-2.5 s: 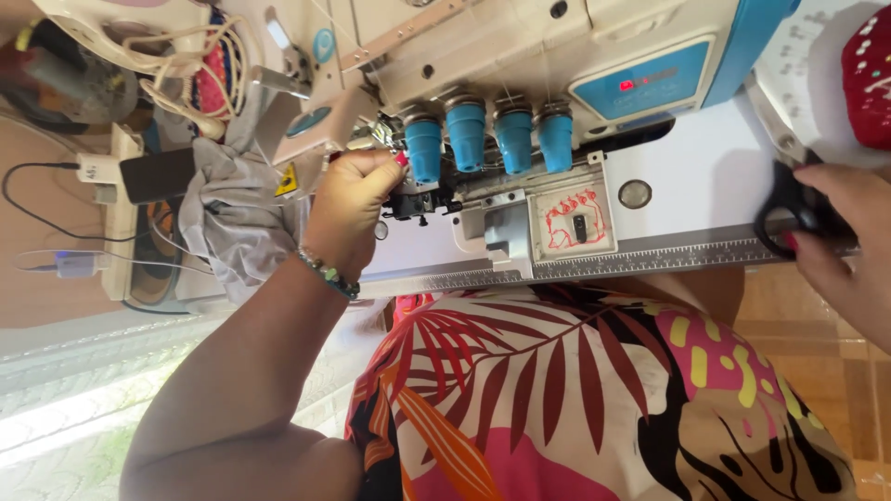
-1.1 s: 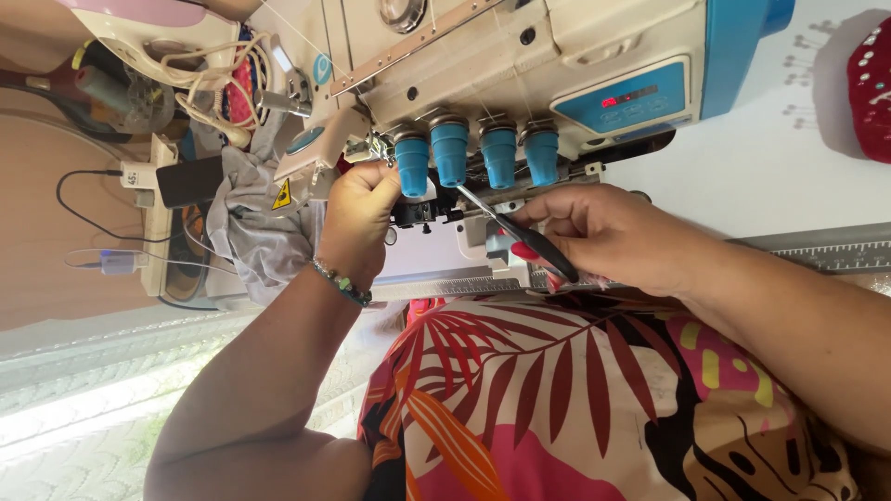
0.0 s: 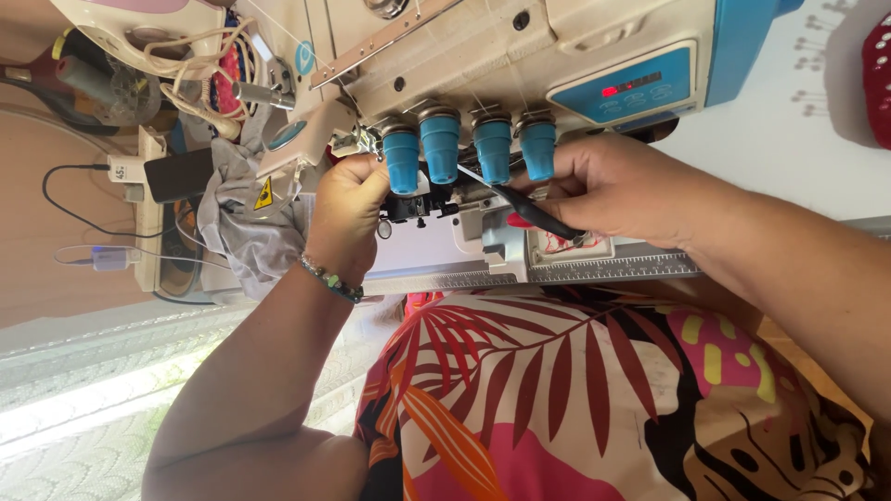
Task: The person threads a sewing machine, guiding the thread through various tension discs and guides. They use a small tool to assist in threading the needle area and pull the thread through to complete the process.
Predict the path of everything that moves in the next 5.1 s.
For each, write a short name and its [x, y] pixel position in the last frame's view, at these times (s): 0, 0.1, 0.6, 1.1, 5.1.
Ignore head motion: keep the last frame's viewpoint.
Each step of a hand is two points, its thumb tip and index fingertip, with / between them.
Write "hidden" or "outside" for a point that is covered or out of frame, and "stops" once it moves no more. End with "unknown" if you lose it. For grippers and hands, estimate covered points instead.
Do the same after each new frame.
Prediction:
black-handled scissors: [507, 195] [506, 193] [510, 194] [532, 209] [757, 116]
left hand: [404, 155]/[406, 181] [403, 156]/[405, 180] [398, 166]/[402, 176] [370, 187]/[374, 166] [685, 234]/[686, 239]
right hand: [526, 215]/[507, 192] [521, 215]/[501, 190] [528, 221]/[507, 189] [571, 243]/[533, 218] unknown

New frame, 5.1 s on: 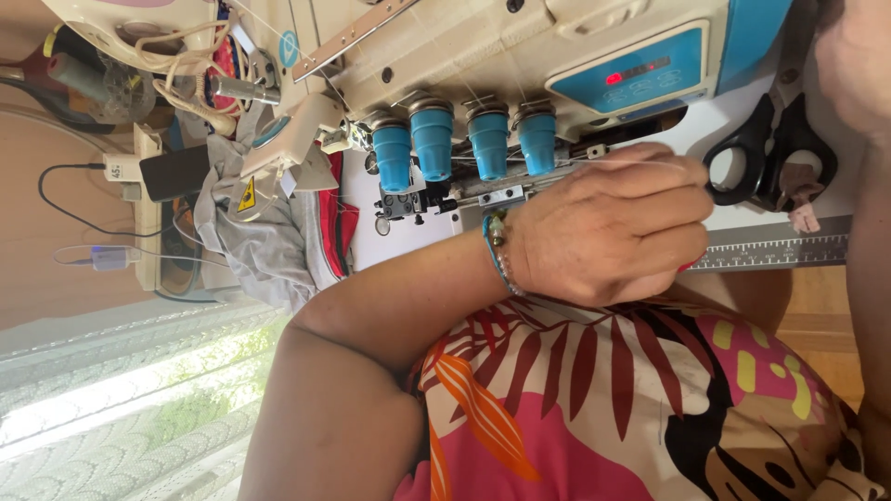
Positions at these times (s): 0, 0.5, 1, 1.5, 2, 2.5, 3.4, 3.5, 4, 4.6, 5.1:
white sewing thread: [557, 173] [542, 183] [450, 163] [396, 227] [356, 260] [327, 306] [395, 199] [397, 197] [438, 140] stops
left hand: [683, 239]/[684, 243] [712, 262]/[716, 254] [603, 355]/[637, 377] [388, 467]/[467, 461] [245, 430]/[323, 427] [371, 350]/[385, 359] [368, 272]/[371, 277] [370, 271]/[372, 276] stops

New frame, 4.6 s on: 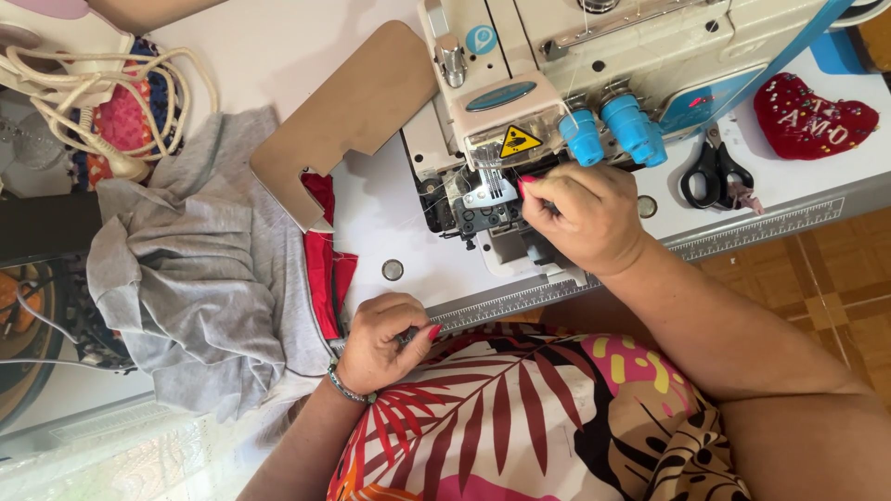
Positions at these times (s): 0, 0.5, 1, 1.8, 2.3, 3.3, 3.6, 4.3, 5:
left hand: [437, 326]/[426, 335] [437, 325]/[426, 335] [436, 326]/[426, 335] [437, 325]/[427, 334] [436, 326]/[426, 335] [439, 328]/[428, 337] [449, 305]/[438, 306] [484, 184]/[495, 205] [498, 178]/[489, 201]
right hand: [533, 179]/[536, 191] [532, 177]/[536, 190] [533, 179]/[534, 190] [534, 180]/[532, 191] [530, 180]/[530, 190] [533, 173]/[532, 180] [534, 172]/[535, 177] stops

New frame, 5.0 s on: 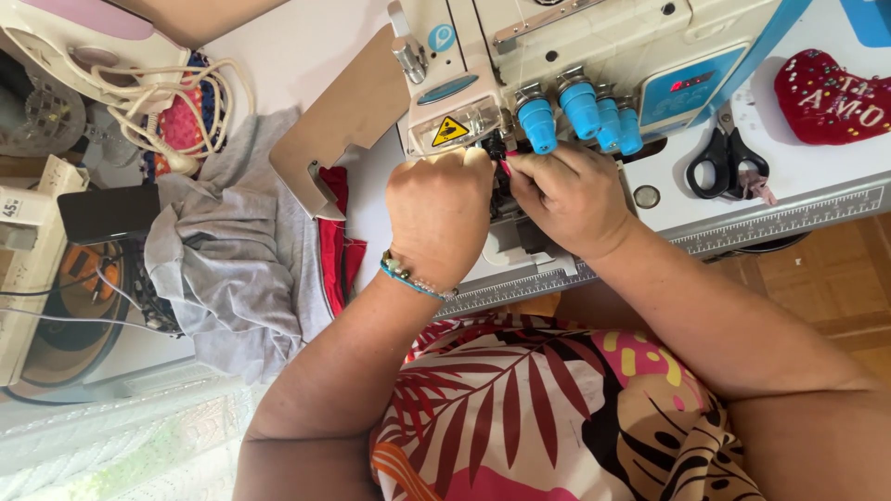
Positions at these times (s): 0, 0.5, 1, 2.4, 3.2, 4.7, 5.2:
left hand: [479, 168]/[468, 190] [473, 163]/[474, 188] [476, 183]/[470, 178] [486, 244]/[483, 229] [478, 275]/[479, 279] stops
right hand: [514, 161]/[514, 163] [512, 166]/[516, 167] [520, 163]/[516, 172] [509, 178]/[510, 163] [509, 170]/[507, 178] stops

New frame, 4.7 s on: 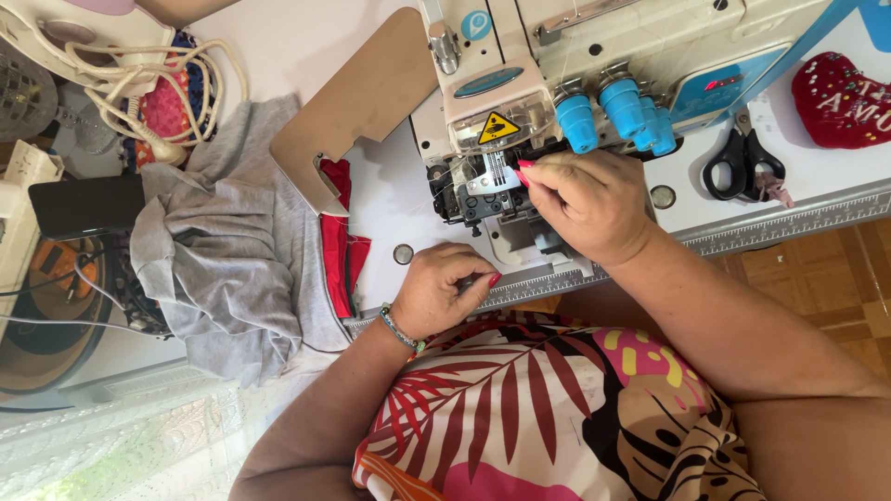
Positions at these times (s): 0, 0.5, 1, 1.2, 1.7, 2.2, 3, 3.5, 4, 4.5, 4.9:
white sewing thread: [515, 167] [515, 164] [528, 181] [523, 228] [535, 197] [524, 172] stops
left hand: [497, 274]/[492, 278] [497, 274]/[492, 277] [492, 267]/[494, 278] [504, 252]/[515, 234] [508, 247]/[511, 251] [489, 262]/[491, 267] [489, 266]/[488, 269] [490, 266]/[488, 268] [491, 265]/[489, 268] [491, 266]/[490, 268] [495, 276]/[494, 272]
right hand: [529, 170]/[527, 171] [532, 164]/[528, 166] [540, 185]/[538, 183] [538, 227]/[542, 223] [536, 253]/[527, 248] [543, 168]/[545, 177] stops

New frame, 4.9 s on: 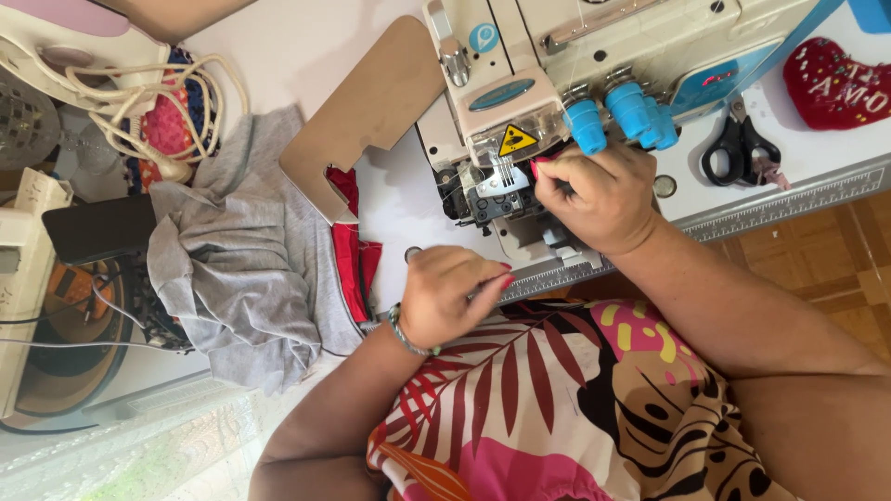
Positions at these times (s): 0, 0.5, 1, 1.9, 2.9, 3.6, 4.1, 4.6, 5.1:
left hand: [508, 268]/[507, 264] [561, 220]/[527, 164] [558, 215]/[531, 162] [529, 218]/[517, 193] [520, 225]/[503, 185] [513, 226]/[503, 187] stops

